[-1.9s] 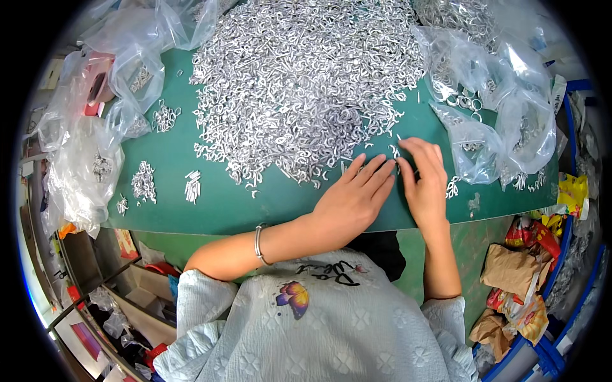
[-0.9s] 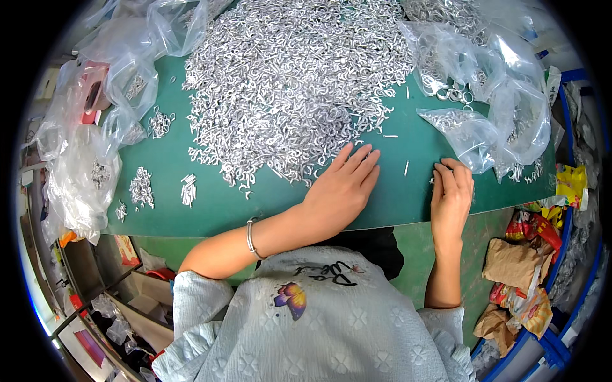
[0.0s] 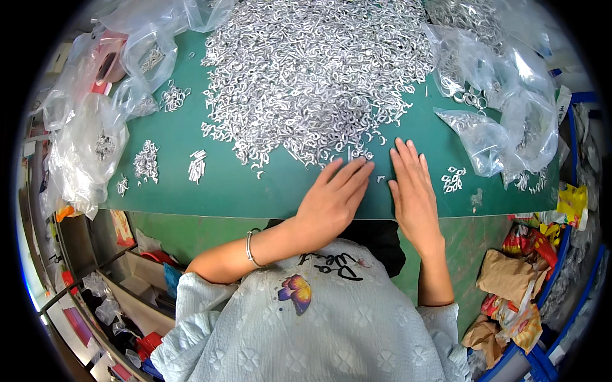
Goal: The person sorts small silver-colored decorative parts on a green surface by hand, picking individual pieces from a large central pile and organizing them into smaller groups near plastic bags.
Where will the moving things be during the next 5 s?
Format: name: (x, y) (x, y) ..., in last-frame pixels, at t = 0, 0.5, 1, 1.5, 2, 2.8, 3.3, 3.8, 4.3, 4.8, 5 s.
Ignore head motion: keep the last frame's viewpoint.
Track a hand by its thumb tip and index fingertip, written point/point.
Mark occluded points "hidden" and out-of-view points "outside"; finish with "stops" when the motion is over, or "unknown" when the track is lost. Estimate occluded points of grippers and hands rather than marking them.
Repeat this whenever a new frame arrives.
left hand: (352, 202)/(364, 177) (352, 202)/(369, 175) (269, 210)/(272, 195) (214, 200)/(203, 183) (286, 185)/(280, 163) (279, 212)/(283, 193) (234, 180)/(227, 162) (258, 166)/(254, 143) (278, 178)/(283, 156) (289, 183)/(294, 161) (284, 176)/(286, 158)
right hand: (396, 180)/(395, 151) (400, 201)/(400, 169) (325, 235)/(323, 189) (224, 196)/(202, 172) (316, 208)/(309, 176) (333, 193)/(325, 168) (280, 185)/(266, 163) (348, 137)/(341, 127) (335, 185)/(326, 165) (329, 179)/(330, 163) (318, 166)/(318, 156)

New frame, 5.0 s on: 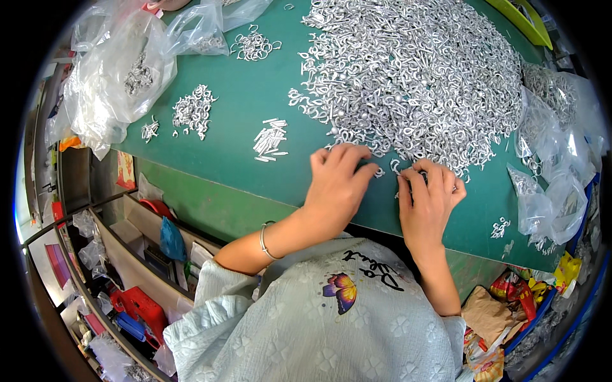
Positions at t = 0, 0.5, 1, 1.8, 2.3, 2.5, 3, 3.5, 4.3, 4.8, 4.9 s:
left hand: (363, 177)/(376, 162) (376, 202)/(385, 192) (374, 209)/(383, 200) (381, 229)/(396, 216) (374, 222)/(383, 214) (375, 221)/(386, 212) (386, 157)/(401, 144) (384, 143)/(390, 136) (382, 224)/(400, 210) (406, 171)/(436, 157) (397, 161)/(426, 147)
right hand: (400, 179)/(406, 171) (418, 187)/(425, 181) (415, 191)/(420, 184) (424, 170)/(428, 163) (407, 174)/(411, 169) (403, 158)/(406, 152) (412, 165)/(413, 158) (425, 165)/(430, 160) (435, 193)/(445, 174) (427, 190)/(436, 165) (420, 210)/(424, 184)

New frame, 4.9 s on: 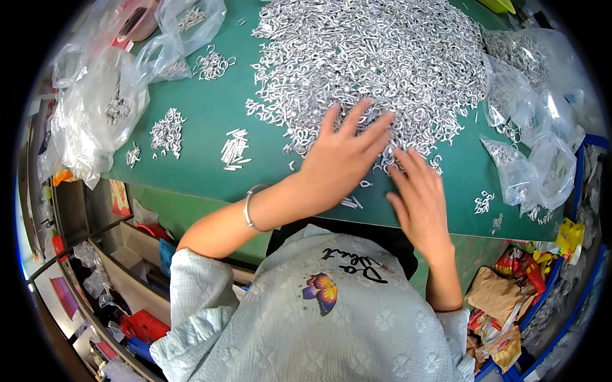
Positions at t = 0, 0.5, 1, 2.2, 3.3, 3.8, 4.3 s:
left hand: (360, 151)/(386, 132) (364, 161)/(383, 146) (371, 151)/(394, 138) (410, 150)/(413, 144) (411, 173)/(421, 164) (411, 140)/(418, 132) (351, 199)/(364, 182)
right hand: (393, 196)/(391, 169) (421, 175)/(430, 163) (439, 167)/(445, 162) (397, 196)/(400, 189) (447, 160)/(451, 157) (430, 170)/(440, 165) (419, 177)/(427, 173)

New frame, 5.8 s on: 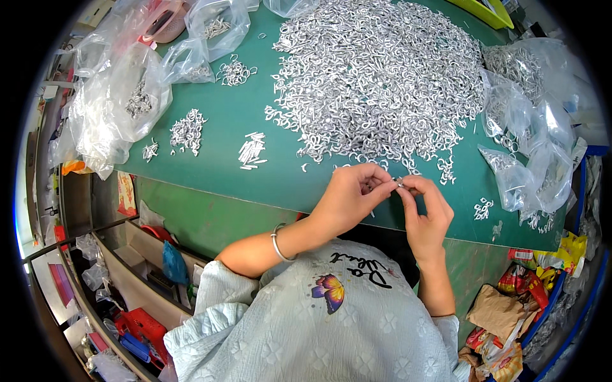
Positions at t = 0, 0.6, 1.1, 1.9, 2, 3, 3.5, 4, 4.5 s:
small bunch of silver rods: (361, 205) (361, 205) (361, 205) (361, 205) (361, 205) (361, 205) (355, 207) (298, 176) (243, 148)
small curved silver piece: (399, 181) (403, 187) (408, 185) (411, 162) (411, 162) hidden hidden hidden hidden
left hand: (391, 188)/(389, 186) (393, 189)/(398, 186) (402, 192)/(407, 182) (366, 137)/(369, 115) (364, 136)/(367, 112) (298, 137)/(298, 114) (347, 236)/(357, 240) (345, 203)/(369, 212) (236, 137)/(247, 150)
right hand: (401, 188)/(406, 177) (401, 196)/(402, 185) (405, 190)/(404, 177) (415, 166)/(416, 164) (413, 166)/(413, 165) (407, 183)/(406, 170) (367, 226)/(364, 201) (346, 253)/(335, 238) (331, 211)/(322, 199)

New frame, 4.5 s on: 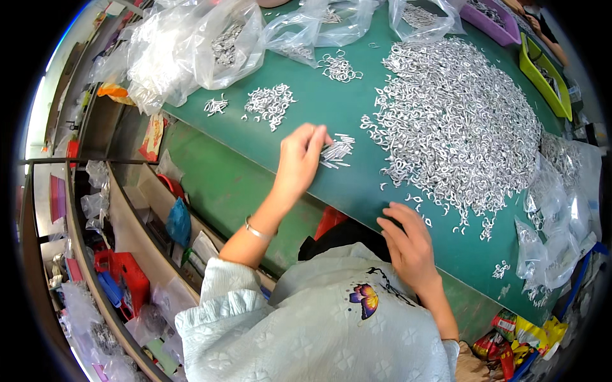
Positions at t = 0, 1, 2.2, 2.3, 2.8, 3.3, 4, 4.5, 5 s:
left hand: (325, 132)/(328, 148) (390, 183)/(403, 164) (403, 191)/(409, 185) (403, 208)/(408, 201) (405, 199)/(414, 188) (409, 212)/(421, 200) (412, 234)/(427, 225) (409, 240)/(426, 230) (411, 244)/(429, 232)
right hand: (388, 232)/(386, 219) (465, 182)/(465, 175) (425, 225)/(429, 216) (419, 230)/(423, 222) (431, 215)/(436, 204) (439, 191)/(445, 187) (436, 212)/(439, 205) (447, 224)/(453, 216) (438, 238)/(442, 239)

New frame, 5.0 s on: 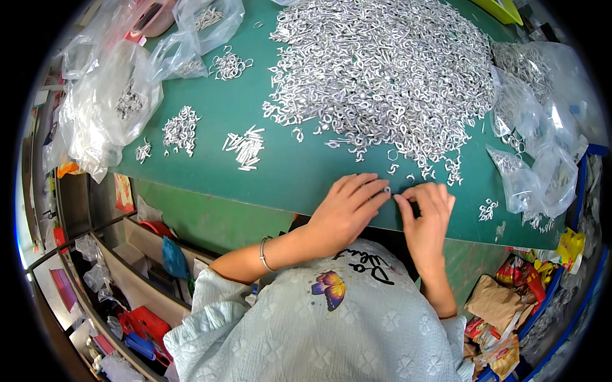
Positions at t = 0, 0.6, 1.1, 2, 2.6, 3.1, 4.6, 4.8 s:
left hand: (370, 214)/(385, 197) (366, 218)/(382, 208) (382, 189)/(401, 174) (364, 199)/(379, 190) (396, 144)/(407, 139) (369, 197)/(377, 190) (370, 159)/(378, 149) (359, 140)/(368, 127)
right hand: (399, 198)/(404, 198) (417, 171)/(427, 167) (421, 179)/(427, 172) (408, 180)/(414, 180) (394, 194)/(401, 191) (421, 155)/(423, 151) (412, 183)/(417, 184) (398, 192)/(403, 192)

